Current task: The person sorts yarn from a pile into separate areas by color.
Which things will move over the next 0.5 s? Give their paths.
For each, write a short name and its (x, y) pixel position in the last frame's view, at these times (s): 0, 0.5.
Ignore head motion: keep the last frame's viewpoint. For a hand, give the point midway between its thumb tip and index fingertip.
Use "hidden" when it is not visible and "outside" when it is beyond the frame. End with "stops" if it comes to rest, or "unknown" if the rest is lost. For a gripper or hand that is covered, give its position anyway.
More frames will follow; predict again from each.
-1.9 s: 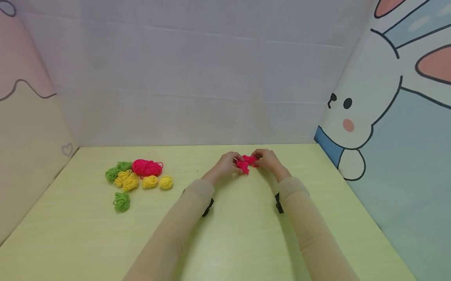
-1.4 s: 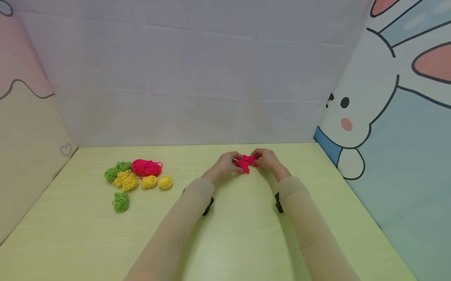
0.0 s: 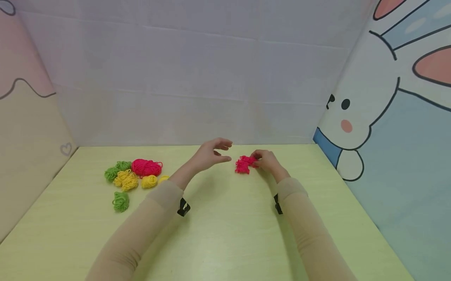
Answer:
left hand: (230, 151) (220, 148)

